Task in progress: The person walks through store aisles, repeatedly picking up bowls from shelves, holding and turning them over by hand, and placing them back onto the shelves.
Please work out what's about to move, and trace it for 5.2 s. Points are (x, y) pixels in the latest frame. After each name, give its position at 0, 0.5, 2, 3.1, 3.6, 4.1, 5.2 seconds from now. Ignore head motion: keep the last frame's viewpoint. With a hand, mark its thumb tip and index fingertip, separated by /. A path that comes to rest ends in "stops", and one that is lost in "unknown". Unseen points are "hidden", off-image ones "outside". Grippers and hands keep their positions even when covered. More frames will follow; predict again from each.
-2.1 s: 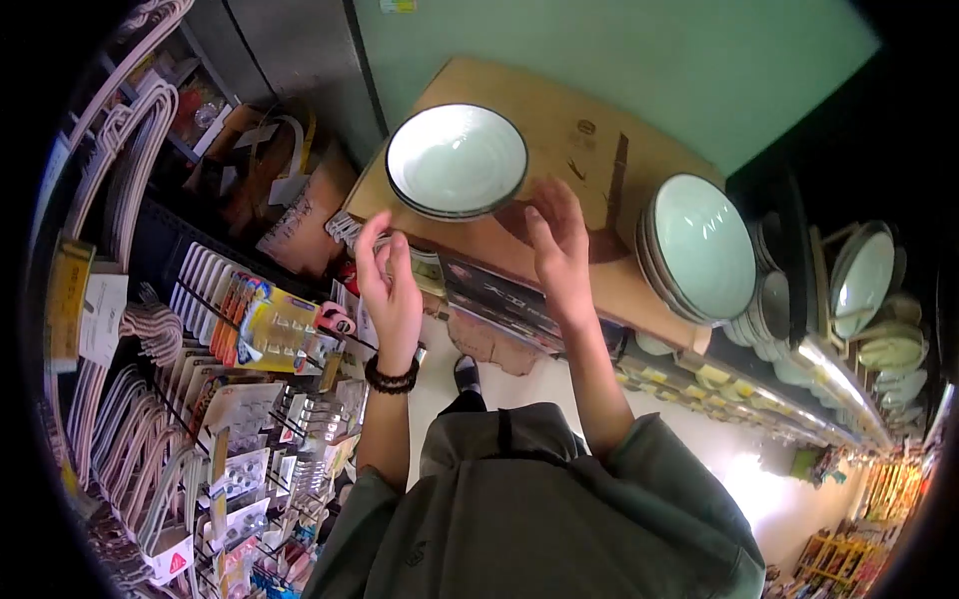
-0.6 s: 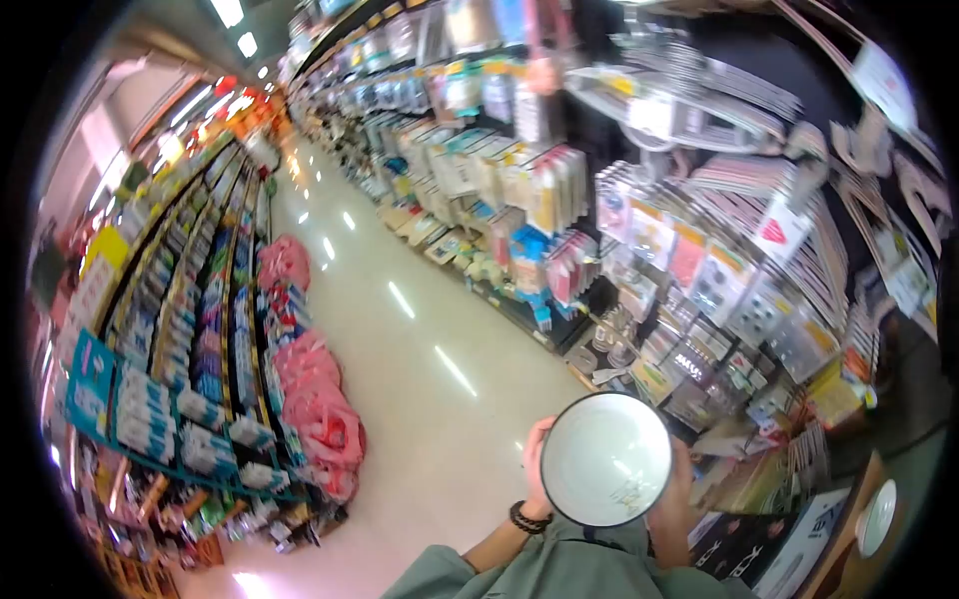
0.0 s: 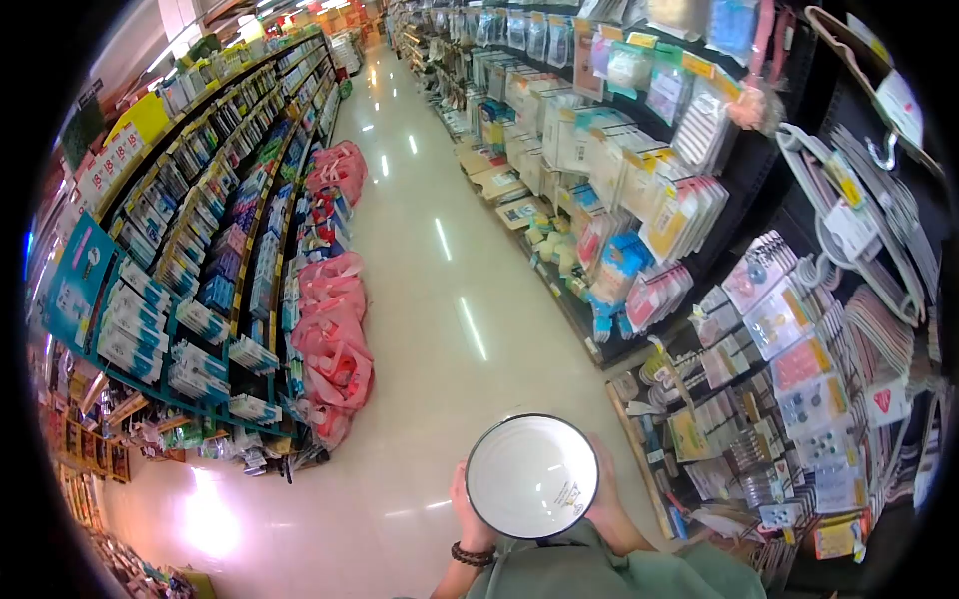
white bowl with dark rim: (532, 476) (518, 295) (414, 122) (389, 74) (381, 72) (376, 67) (377, 57)
left hand: (468, 469)/(483, 463) (461, 297)/(476, 297) (394, 125)/(402, 131) (376, 78)/(384, 82) (370, 74)/(375, 78) (366, 68)/(371, 71) (368, 57)/(371, 60)
right hand: (589, 442)/(574, 442) (558, 263)/(544, 266) (435, 115)/(422, 124) (401, 65)/(397, 70) (392, 65)/(386, 71) (387, 63)/(381, 68) (386, 55)/(382, 59)

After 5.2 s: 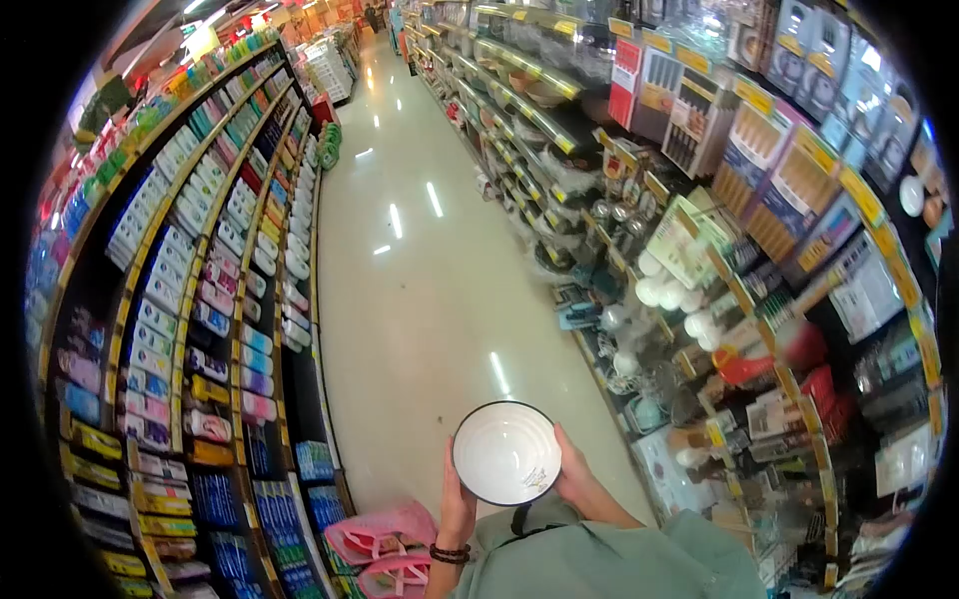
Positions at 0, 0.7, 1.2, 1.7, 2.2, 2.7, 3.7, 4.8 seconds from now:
white bowl with dark rim: (506, 452) (491, 211) (496, 114) (525, 82) (537, 98) (536, 96) (532, 81) hidden
left hand: (451, 465)/(458, 442) (484, 225)/(452, 198) (483, 123)/(470, 110) (508, 85)/(507, 73) (526, 84)/(530, 73) (523, 83)/(525, 69) (515, 89)/(521, 81) (505, 320)/(503, 329)
right hand: (557, 425)/(527, 428) (536, 209)/(516, 215) (532, 110)/(522, 117) (551, 90)/(550, 90) (574, 115)/(580, 118) (565, 111)/(573, 114) (537, 87)/(548, 92) (455, 360)/(461, 356)

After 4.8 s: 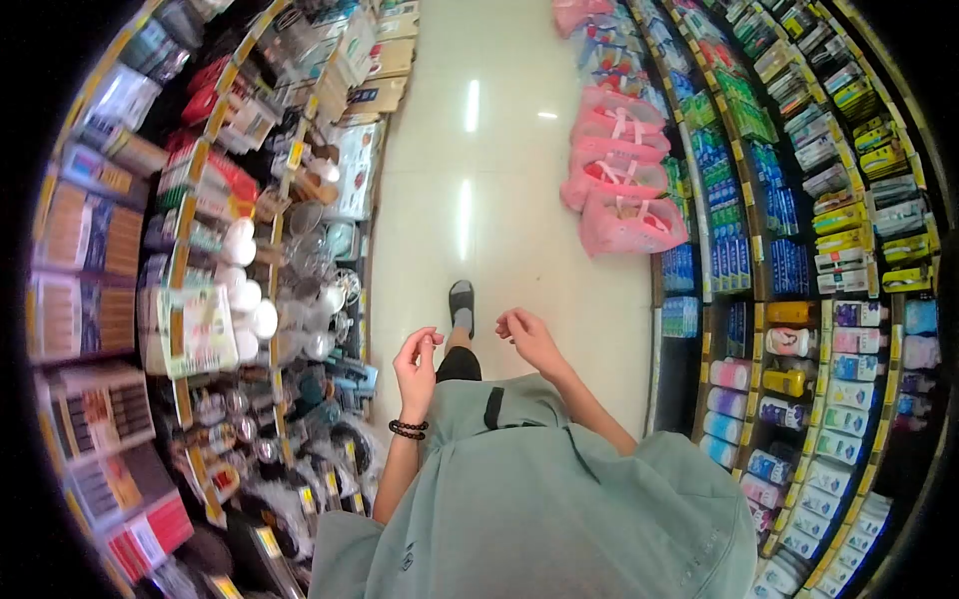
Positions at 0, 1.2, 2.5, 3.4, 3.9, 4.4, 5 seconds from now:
left hand: (426, 338)/(433, 331) outside outside outside outside outside outside
right hand: (508, 317)/(498, 324) outside outside outside outside outside outside

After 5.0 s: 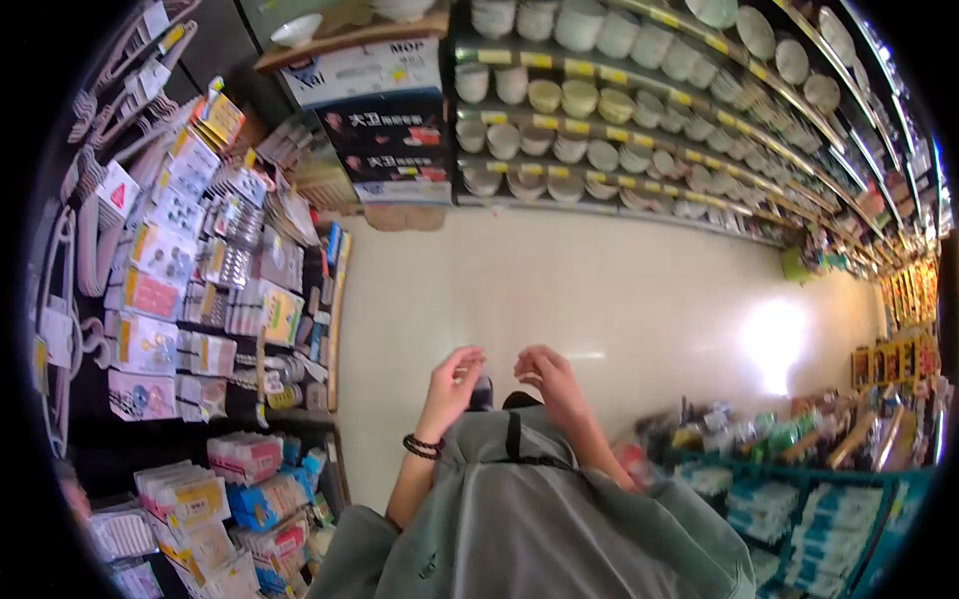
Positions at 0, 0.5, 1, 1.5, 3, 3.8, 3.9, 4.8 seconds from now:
white bowl with dark rim: (297, 30) (297, 30) (297, 30) (297, 30) (256, 54) (273, 339) (286, 373) outside
left hand: (479, 365)/(482, 353) (437, 242)/(439, 235) (378, 173)/(378, 170) (311, 123)/(313, 119) (263, 66)/(236, 69) (309, 358)/(305, 366) (332, 395)/(314, 394) outside
right hand: (536, 354)/(523, 358) (469, 199)/(460, 207) (408, 130)/(403, 137) (338, 95)/(333, 102) (263, 32)/(252, 47) (220, 323)/(238, 345) (226, 367)/(250, 387) outside

